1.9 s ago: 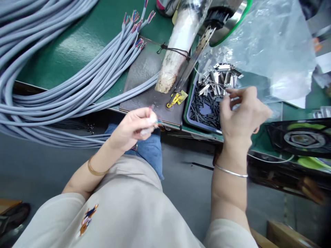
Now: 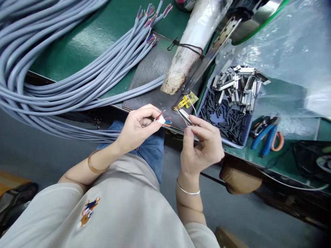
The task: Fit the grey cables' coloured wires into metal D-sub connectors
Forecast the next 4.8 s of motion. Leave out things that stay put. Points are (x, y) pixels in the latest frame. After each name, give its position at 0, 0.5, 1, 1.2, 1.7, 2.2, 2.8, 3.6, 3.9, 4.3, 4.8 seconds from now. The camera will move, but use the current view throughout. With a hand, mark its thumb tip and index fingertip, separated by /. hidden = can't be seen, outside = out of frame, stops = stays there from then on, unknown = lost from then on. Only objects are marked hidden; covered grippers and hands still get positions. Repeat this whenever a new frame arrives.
grey cable with coloured wires: (157, 119) (160, 114) (160, 113) (160, 113) (159, 114) (159, 113) (159, 115) (159, 113) stops
metal D-sub connector: (185, 117) (176, 111) (177, 110) (177, 110) (175, 112) (174, 110) (174, 113) (174, 111) (176, 109) (172, 110) (175, 107)
thin silver solder wire: (193, 109) (191, 106) (191, 105) (191, 104) (192, 106) (191, 105) (192, 107) (191, 106) (190, 104) (190, 106) (189, 104)
left hand: (169, 122)/(162, 127) (171, 115)/(168, 119) (171, 115)/(168, 119) (171, 113)/(168, 119) (170, 115)/(167, 120) (168, 114)/(164, 119) (168, 117)/(165, 121) (169, 114)/(164, 118) (171, 111)/(165, 117) (169, 113)/(161, 117) (168, 112)/(164, 116)
right hand: (184, 130)/(185, 128) (180, 129)/(181, 133) (180, 127)/(180, 131) (179, 127)/(180, 130) (177, 130)/(178, 133) (177, 126)/(178, 128) (176, 128)/(177, 131) (177, 124)/(177, 128) (176, 122)/(177, 124) (174, 124)/(175, 129) (175, 120)/(176, 122)

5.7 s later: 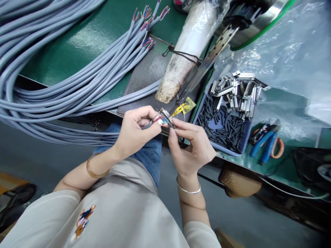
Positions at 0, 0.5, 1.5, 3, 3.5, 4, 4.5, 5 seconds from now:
left hand: (163, 125)/(159, 127) (163, 120)/(159, 124) (164, 119)/(160, 122) (165, 122)/(159, 122) (168, 118)/(161, 119) (166, 119)/(160, 120) (168, 124)/(161, 127) (165, 123)/(161, 124)
right hand: (171, 130)/(172, 132) (170, 127)/(171, 130) (169, 126)/(170, 126) (168, 127)/(169, 130) (168, 125)/(170, 124) (166, 127)/(168, 129) (168, 127)/(169, 128) (168, 124)/(170, 127)

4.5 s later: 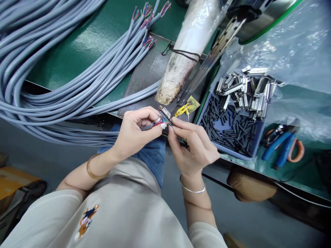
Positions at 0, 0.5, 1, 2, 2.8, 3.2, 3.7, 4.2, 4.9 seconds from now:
grey cable with coloured wires: (153, 125) (154, 121) (153, 120) (148, 146) (150, 153) (151, 150) (153, 150) (150, 147) (149, 143)
metal D-sub connector: (165, 115) (167, 113) (168, 114) (166, 145) (170, 157) (169, 148) (170, 152) (172, 151) (165, 137)
thin silver solder wire: (188, 116) (187, 113) (186, 113) (190, 127) (192, 136) (193, 129) (194, 129) (192, 132) (192, 131)
left hand: (168, 126)/(161, 129) (166, 125)/(161, 126) (166, 125)/(159, 126) (166, 166)/(155, 150) (162, 167)/(154, 151) (160, 155)/(156, 145) (162, 157)/(155, 150) (160, 148)/(150, 144) (158, 150)/(155, 148)
right hand: (169, 129)/(169, 131) (169, 126)/(171, 130) (168, 127)/(170, 129) (181, 162)/(182, 163) (167, 154)/(166, 145) (170, 145)/(169, 131) (182, 153)/(172, 138) (170, 148)/(167, 142) (202, 152)/(214, 149)

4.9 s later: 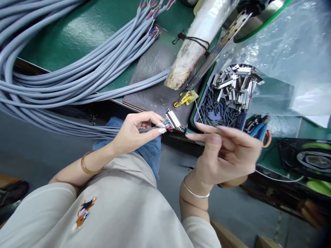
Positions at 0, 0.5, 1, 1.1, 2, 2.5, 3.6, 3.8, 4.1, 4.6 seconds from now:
grey cable with coloured wires: (158, 127) (158, 127) (157, 126) (157, 126) (158, 113) (161, 107) (160, 114) (161, 111) (161, 108) (162, 106)
metal D-sub connector: (174, 120) (173, 120) (172, 118) (171, 118) (173, 110) (177, 104) (175, 110) (174, 108) (176, 103) (178, 100)
thin silver solder wire: (199, 114) (198, 115) (200, 112) (200, 112) (203, 106) (202, 98) (202, 103) (202, 99) (204, 99) (201, 97)
left hand: (167, 132)/(163, 131) (169, 131)/(164, 130) (162, 131)/(165, 124) (156, 133)/(164, 129) (176, 114)/(160, 115) (182, 106)/(167, 109) (176, 118)/(164, 117) (173, 114)/(164, 114) (172, 108)/(167, 110) (177, 105)/(168, 108)
right hand: (206, 133)/(220, 125) (176, 130)/(179, 132) (175, 128)/(177, 130) (175, 128)/(176, 130) (173, 125)/(175, 127) (177, 119)/(180, 122) (195, 119)/(198, 118) (178, 121)/(179, 122) (179, 118)/(180, 121) (179, 115)/(181, 118)

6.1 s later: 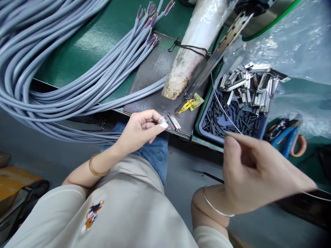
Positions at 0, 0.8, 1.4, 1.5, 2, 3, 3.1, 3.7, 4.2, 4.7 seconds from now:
grey cable with coloured wires: (160, 124) (142, 132) (165, 138) (164, 137) (158, 136) (158, 119) stops
metal D-sub connector: (174, 123) (162, 124) (180, 137) (180, 137) (176, 136) (175, 112) (175, 111) stops
thin silver solder wire: (223, 110) (219, 98) (191, 118) (189, 117) (191, 119) (194, 107) (194, 107) (195, 104) (196, 129) (194, 132)
short black sleeve: hidden (238, 113) (183, 137) (180, 137) hidden hidden hidden hidden hidden hidden
left hand: (172, 129)/(162, 128) (154, 127)/(149, 127) (173, 146)/(166, 140) (173, 147)/(166, 140) (167, 141)/(164, 131) (177, 120)/(165, 120) (180, 118)/(166, 119) (187, 115)/(167, 117) (184, 114)/(166, 116) (180, 118)/(166, 119)
right hand: (212, 135)/(221, 131) (238, 114)/(240, 112) (188, 135)/(187, 136) (185, 134)/(183, 136) (185, 143)/(190, 133) (178, 128)/(180, 133) (179, 126)/(180, 130) (180, 122)/(178, 121) (177, 119)/(177, 120) (176, 122)/(177, 128)

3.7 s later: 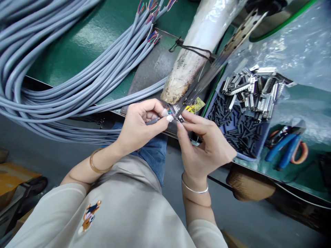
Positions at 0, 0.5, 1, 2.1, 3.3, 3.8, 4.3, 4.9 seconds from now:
grey cable with coloured wires: (156, 120) (156, 119) (157, 121) (161, 132) (159, 146) (154, 154) (150, 146) (151, 149)
metal D-sub connector: (176, 113) (175, 112) (175, 114) (174, 128) (172, 147) (171, 152) (169, 147) (173, 147)
thin silver solder wire: (195, 109) (195, 136) (193, 139) (205, 127) (188, 126) (182, 129) (189, 131) (180, 129)
left hand: (186, 121)/(165, 121) (183, 120)/(164, 120) (179, 124)/(164, 124) (162, 136)/(164, 138) (173, 152)/(163, 148) (165, 165)/(161, 155) (159, 153)/(153, 150) (157, 151)/(152, 156)
right hand: (178, 126)/(177, 127) (175, 124)/(176, 125) (175, 126)/(176, 134) (177, 147)/(184, 144) (175, 141)/(178, 144) (172, 142)/(178, 146) (191, 149)/(195, 153) (170, 149)/(175, 152)

